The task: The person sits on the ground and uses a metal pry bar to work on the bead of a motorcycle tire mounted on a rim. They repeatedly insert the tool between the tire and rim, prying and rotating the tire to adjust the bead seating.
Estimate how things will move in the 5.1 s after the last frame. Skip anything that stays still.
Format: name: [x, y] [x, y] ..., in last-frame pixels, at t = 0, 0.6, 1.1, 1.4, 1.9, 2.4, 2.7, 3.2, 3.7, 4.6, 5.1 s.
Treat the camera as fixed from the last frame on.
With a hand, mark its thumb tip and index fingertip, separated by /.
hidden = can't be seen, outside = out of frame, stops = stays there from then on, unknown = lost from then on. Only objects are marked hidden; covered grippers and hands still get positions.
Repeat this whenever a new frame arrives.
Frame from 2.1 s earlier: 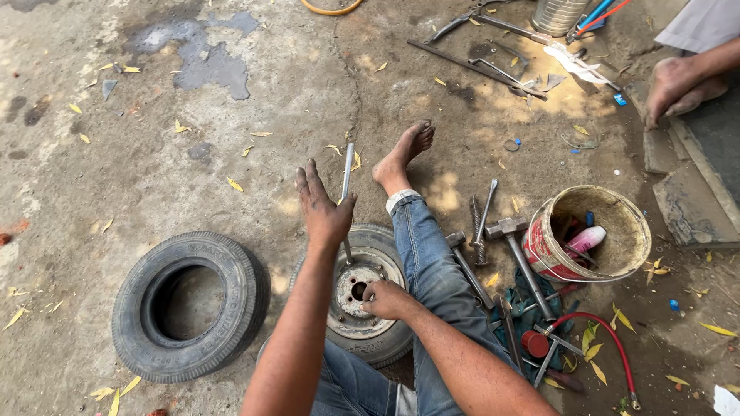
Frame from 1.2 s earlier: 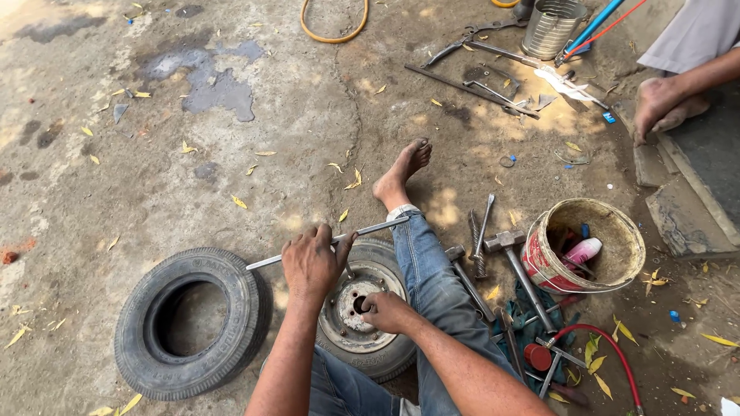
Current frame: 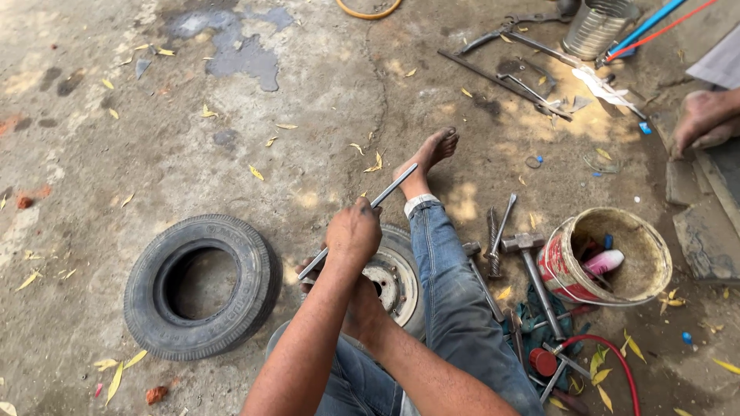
metal T-handle socket wrench: [358, 221] [379, 222] [379, 206] [367, 215] [372, 222] [377, 218] [382, 227] [419, 223] [419, 226] [403, 215] [377, 224]
left hand: [378, 214]/[365, 221] [365, 180]/[359, 186] [352, 207]/[337, 220] [352, 267]/[324, 237] [365, 198]/[348, 182] [350, 253]/[337, 242] [373, 270]/[357, 253] [385, 227]/[369, 216] [410, 186]/[410, 151] [385, 208]/[354, 206] [370, 269]/[352, 252]
right hand: [336, 271]/[318, 268] [398, 263]/[393, 281] [454, 165]/[456, 177] [370, 182]/[424, 162] [377, 229]/[371, 214] [418, 143]/[420, 143] [385, 208]/[424, 173] [418, 205]/[404, 167] [421, 254]/[405, 222] [439, 207]/[442, 201] [388, 227]/[417, 198]

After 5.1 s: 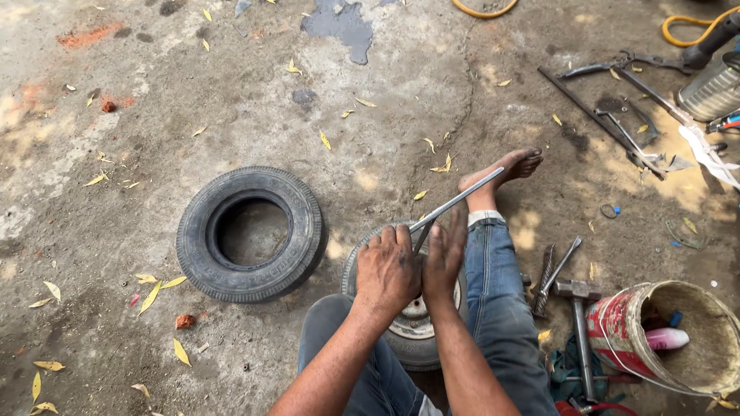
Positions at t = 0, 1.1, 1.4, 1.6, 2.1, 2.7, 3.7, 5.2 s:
metal T-handle socket wrench: [431, 218] [429, 228] [427, 231] [443, 232] [456, 224] [416, 222] [429, 221] [451, 215]
left hand: [413, 260]/[399, 238] [407, 247]/[397, 246] [404, 276]/[399, 259] [435, 279]/[415, 263] [445, 188]/[432, 176] [411, 262]/[398, 256] [420, 247]/[409, 239] [435, 226]/[416, 231]
right hand: [442, 225]/[477, 206] [442, 191]/[447, 185] [413, 220]/[467, 195] [428, 233]/[440, 181] [454, 269]/[476, 241] [402, 212]/[445, 171] [422, 204]/[480, 174] [483, 200]/[525, 169]

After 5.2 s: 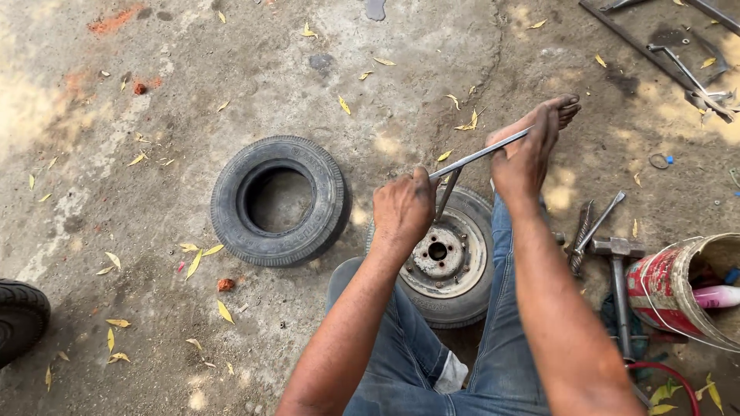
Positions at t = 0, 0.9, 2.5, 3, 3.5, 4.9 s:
metal T-handle socket wrench: [459, 165] [442, 194] [521, 201] [478, 212] [479, 203] [465, 201]
left hand: [438, 179]/[420, 185] [418, 253]/[415, 247] [447, 228]/[448, 220] [450, 227]/[448, 218] [445, 227]/[444, 221] [443, 225]/[445, 214]
right hand: [496, 145]/[543, 105] [416, 188]/[410, 188] unknown

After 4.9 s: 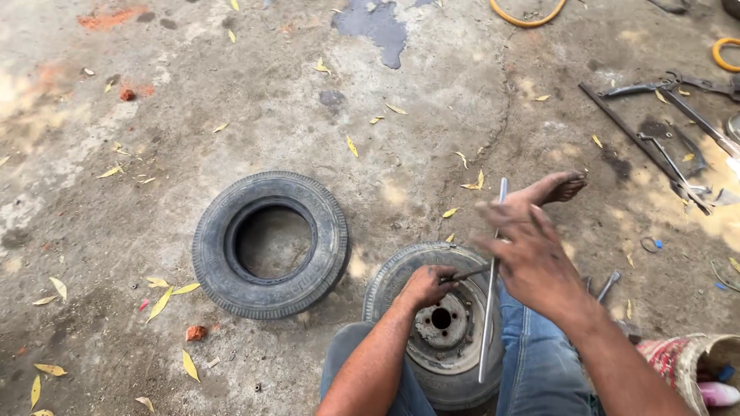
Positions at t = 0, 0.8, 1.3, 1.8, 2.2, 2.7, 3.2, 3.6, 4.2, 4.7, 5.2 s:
metal T-handle socket wrench: [493, 268] [494, 260] [495, 277] [498, 267] [481, 279] [476, 294] [504, 339] [542, 326] [553, 347] [519, 326] [549, 322]
left hand: [458, 284]/[460, 272] [458, 281]/[459, 270] [460, 282]/[460, 276] [459, 283]/[464, 268] [463, 292]/[464, 285] [457, 288]/[455, 280] [442, 288]/[452, 274] [437, 280]/[438, 275] [429, 273]/[431, 269] [434, 264]/[433, 260] [560, 327]/[525, 307]
right hand: [504, 260]/[489, 238] [502, 262]/[491, 228] [505, 277]/[494, 261] [505, 270]/[480, 269] [495, 307]/[500, 279] [528, 294]/[551, 298] [501, 337]/[494, 318] [552, 341]/[553, 335] [545, 349]/[550, 352] [525, 341]/[528, 325] [553, 337]/[560, 319]

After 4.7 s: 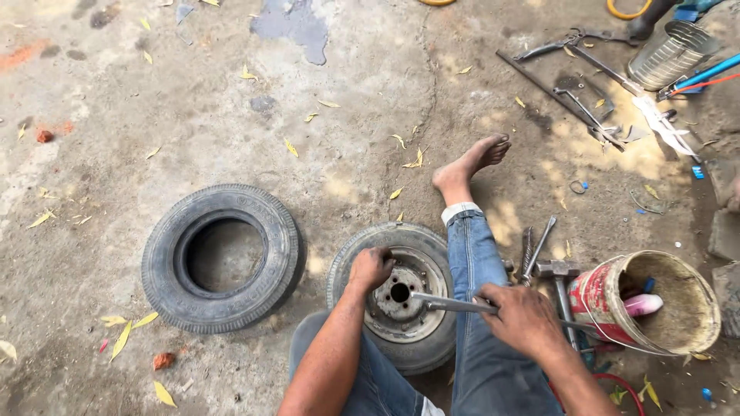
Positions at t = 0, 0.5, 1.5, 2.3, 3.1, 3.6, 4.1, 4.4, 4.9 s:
metal T-handle socket wrench: [474, 306] [495, 296] [493, 342] hidden hidden [472, 305] [466, 292] [467, 308] [460, 300]
left hand: [393, 264]/[392, 260] [498, 299]/[466, 288] [481, 392]/[460, 366] unknown
right hand: [482, 319]/[483, 303] [506, 309]/[510, 289] [472, 291]/[484, 292] [512, 384]/[505, 365] unknown

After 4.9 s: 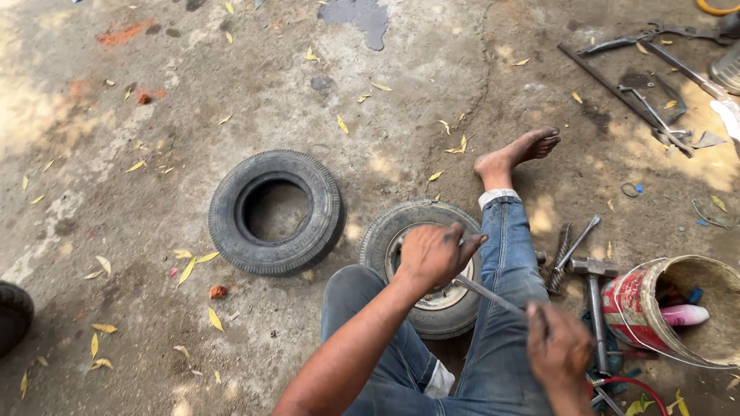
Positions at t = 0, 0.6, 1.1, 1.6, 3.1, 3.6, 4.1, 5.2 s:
metal T-handle socket wrench: [472, 285] [493, 279] [502, 289] [494, 269] [506, 268] [490, 260] [487, 278] [530, 266]
left hand: [485, 246]/[457, 249] [490, 337]/[467, 320] [519, 240]/[497, 243] [479, 308]/[475, 275] [523, 249]/[521, 232] [479, 307]/[467, 264] [518, 244]/[510, 222] [528, 263]/[518, 268]
right hand: [534, 304]/[534, 306] [471, 266]/[475, 248] [511, 330]/[525, 305] [500, 240]/[561, 221] [491, 260]/[490, 242] [483, 225]/[497, 198] [477, 268]/[480, 232] [565, 239]/[566, 268]

